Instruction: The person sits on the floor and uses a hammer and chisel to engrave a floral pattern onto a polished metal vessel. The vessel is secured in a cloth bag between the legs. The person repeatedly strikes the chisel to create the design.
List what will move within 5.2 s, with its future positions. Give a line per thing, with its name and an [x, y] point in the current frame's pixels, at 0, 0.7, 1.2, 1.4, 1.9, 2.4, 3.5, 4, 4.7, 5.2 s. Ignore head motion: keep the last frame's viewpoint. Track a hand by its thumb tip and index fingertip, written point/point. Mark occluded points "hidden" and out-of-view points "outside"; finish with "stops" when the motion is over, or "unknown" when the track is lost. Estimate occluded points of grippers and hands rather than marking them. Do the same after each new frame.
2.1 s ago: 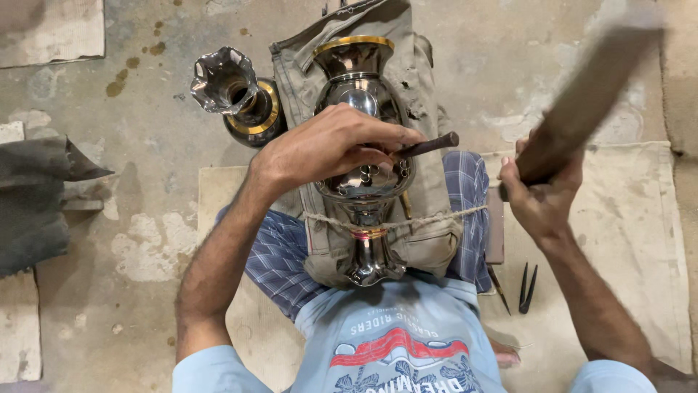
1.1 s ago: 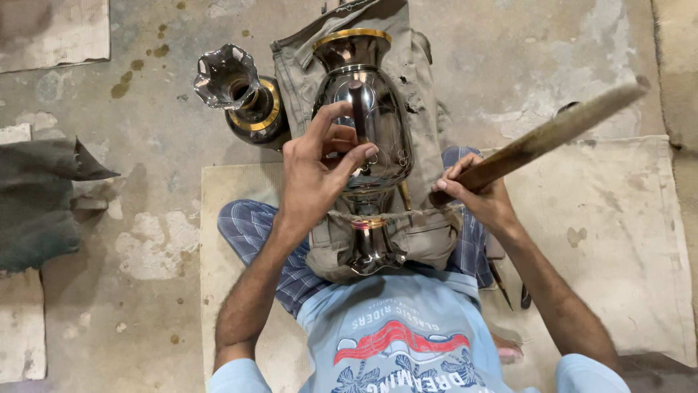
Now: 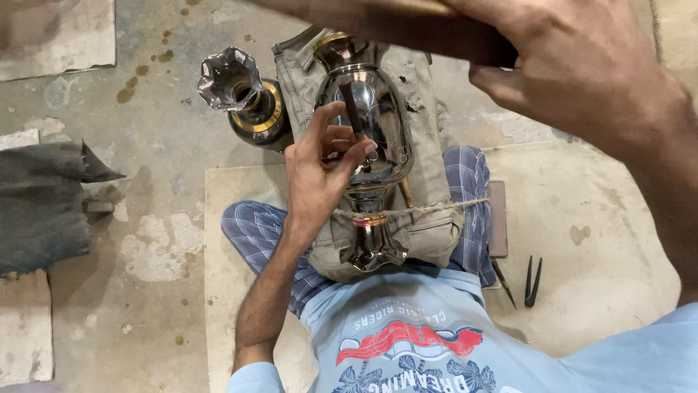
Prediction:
wooden mallet stick: [404, 22] [448, 27] [479, 45] [457, 62] [467, 90] [499, 94] [468, 126] [513, 118] [472, 168] [478, 182]
dark metal chisel: [354, 118] [362, 115] [374, 121] [383, 121] [392, 125] [402, 130] [401, 137] [411, 146] [412, 166] [421, 177]
left hand: [371, 145]/[348, 109] [375, 145]/[357, 107] [377, 149]/[369, 106] [380, 154]/[377, 111] [384, 155]/[387, 109] [385, 160]/[395, 118] [386, 163]/[398, 120] [389, 165]/[407, 131] [389, 180]/[417, 150] [378, 173]/[426, 160]
right hand: [480, 69]/[447, 1] [504, 80]/[459, 6] [513, 103]/[484, 18] [512, 109]/[488, 37] [526, 129]/[510, 63] [510, 140]/[530, 89] [513, 168]/[516, 117] [509, 171]/[535, 137] [500, 190]/[519, 173] [492, 202]/[504, 183]

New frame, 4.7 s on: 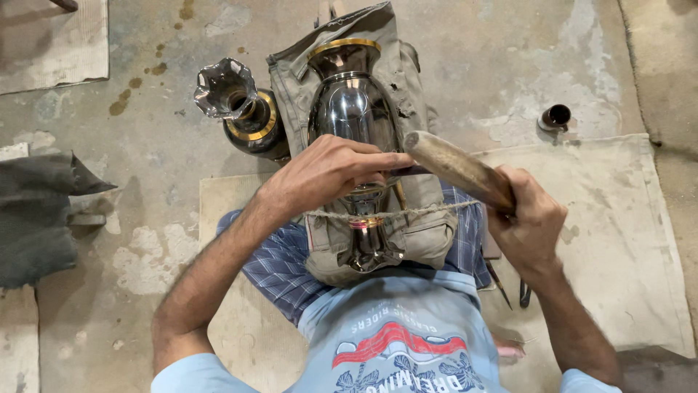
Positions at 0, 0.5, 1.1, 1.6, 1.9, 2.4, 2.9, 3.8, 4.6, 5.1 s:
wooden mallet stick: [464, 172] [470, 186] [518, 253] [492, 123] [488, 121] [378, 98] [361, 116] [440, 127] [434, 51] [417, 66]
dark metal chisel: [406, 170] [415, 182] [419, 201] [329, 154] [330, 159] [333, 164] [331, 170] hidden [334, 140] [338, 141]
left hand: [384, 184]/[411, 154] [373, 179]/[419, 164] [370, 182]/[416, 180] [351, 165]/[331, 148] [355, 167]/[329, 152] [355, 170]/[336, 159] [355, 173]/[334, 163] [345, 183]/[329, 169] [359, 156]/[328, 129] [362, 157]/[330, 128]
right hand: [492, 193]/[509, 175] [484, 205]/[495, 186] [482, 191]/[505, 189] [498, 173]/[511, 125] [511, 134]/[477, 100] [413, 91]/[346, 66] [398, 109]/[339, 90] [428, 129]/[376, 100] [478, 66]/[434, 30] [461, 64]/[391, 26]

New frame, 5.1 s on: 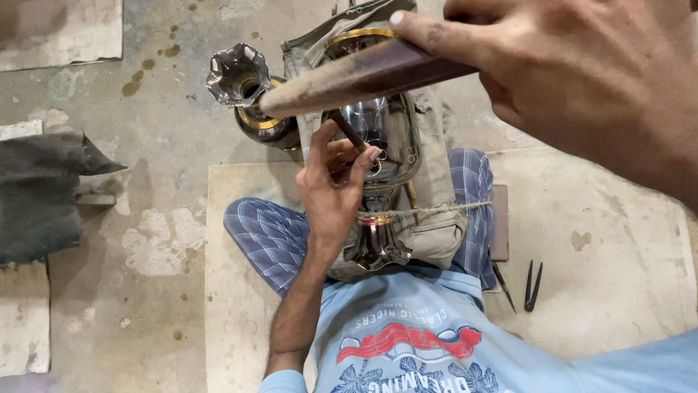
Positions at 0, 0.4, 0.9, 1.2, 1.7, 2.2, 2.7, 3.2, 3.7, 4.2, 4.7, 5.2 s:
wooden mallet stick: [436, 60] [449, 50] [462, 79] [473, 85] [511, 93] [489, 134] [513, 137] [530, 101] [527, 69] [478, 78] [483, 79] [501, 72]
dark metal chisel: [349, 133] [357, 127] [374, 130] [382, 129] [396, 116] [432, 141] [434, 140] [424, 125] [389, 112] [394, 118] [384, 122] [351, 127]
left hand: [373, 151]/[341, 120] [376, 151]/[350, 117] [379, 154]/[362, 113] [385, 157]/[375, 110] [384, 145]/[396, 97] [398, 160]/[429, 126] [401, 161]/[430, 127] [397, 154]/[419, 113] [383, 146]/[383, 101] [385, 149]/[388, 107] [381, 150]/[374, 107] [375, 144]/[344, 114]
right hand: [482, 60]/[412, 17] [502, 59]/[466, 10] [521, 89]/[482, 21] [538, 101]/[504, 42] [521, 149]/[540, 84] [502, 180]/[516, 139] [513, 169]/[531, 137] [515, 153]/[534, 111] [532, 117]/[560, 43] [537, 106]/[506, 33] [554, 112]/[511, 52] [526, 92]/[482, 46]

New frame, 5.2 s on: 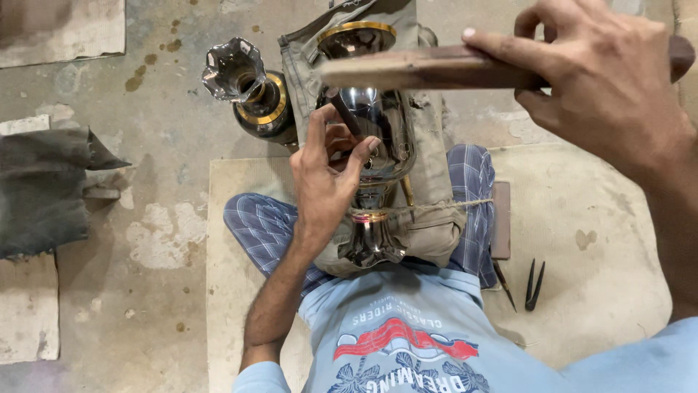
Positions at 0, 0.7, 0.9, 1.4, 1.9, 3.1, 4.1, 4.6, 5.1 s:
wooden mallet stick: [502, 67] [416, 17] [419, 23] [508, 45] [479, 74] [517, 135] [584, 126] [584, 143] [499, 89]
dark metal chisel: [349, 122] [355, 119] [359, 117] [385, 111] [392, 112] [428, 143] [421, 151] [420, 153] [346, 73]
left hand: [374, 139]/[342, 110] [377, 140]/[349, 106] [377, 137]/[353, 104] [386, 146]/[381, 101] [387, 146]/[389, 101] [396, 163]/[425, 128] [385, 165]/[417, 136] [382, 168]/[411, 139] [367, 104]/[339, 56]
right hand: [527, 86]/[482, 40] [483, 60]/outside [498, 61]/outside [522, 88]/[511, 12] [533, 112]/[520, 51] [506, 172]/[538, 132] [516, 157]/[532, 138] [515, 167]/[532, 140] [516, 141]/[523, 94]

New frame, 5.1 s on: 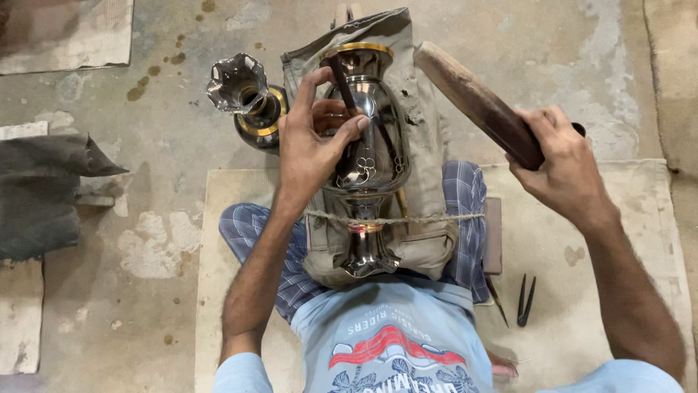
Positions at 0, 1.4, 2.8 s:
wooden mallet stick: [491, 109] [446, 17] [436, 32]
dark metal chisel: [345, 90] [357, 84] [358, 98]
right hand: [507, 159]/[513, 114] [502, 39]/[501, 13] [478, 50]/[447, 14]

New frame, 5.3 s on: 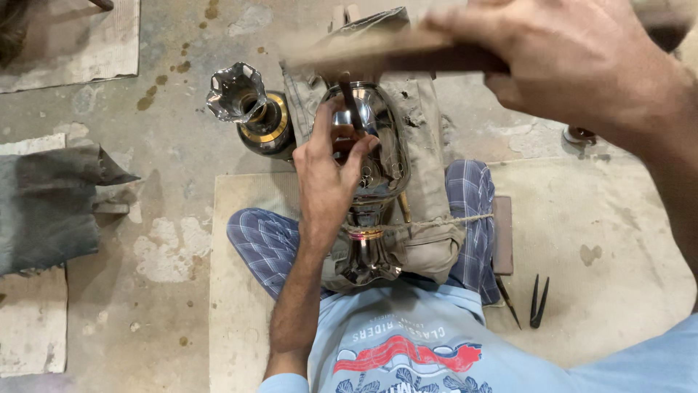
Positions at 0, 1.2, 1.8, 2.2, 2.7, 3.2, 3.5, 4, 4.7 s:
wooden mallet stick: hidden [509, 93] [489, 107] [550, 56] [546, 10] outside outside [449, 26] [467, 153]
dark metal chisel: [353, 109] [356, 91] [407, 116] [412, 128] [397, 108] [354, 105] [345, 109] [361, 106] [297, 120]
polished metal vase with gold-rimmed base: [362, 155] [362, 155] [362, 155] [362, 155] [362, 155] [362, 155] [362, 155] [362, 155] [376, 160]
left hand: [371, 139]/[349, 102] [365, 128]/[354, 76] [388, 151]/[406, 106] [388, 156]/[413, 115] [386, 143]/[393, 98] [374, 136]/[351, 101] [371, 136]/[343, 103] [370, 137]/[354, 93] [308, 115]/[290, 92]

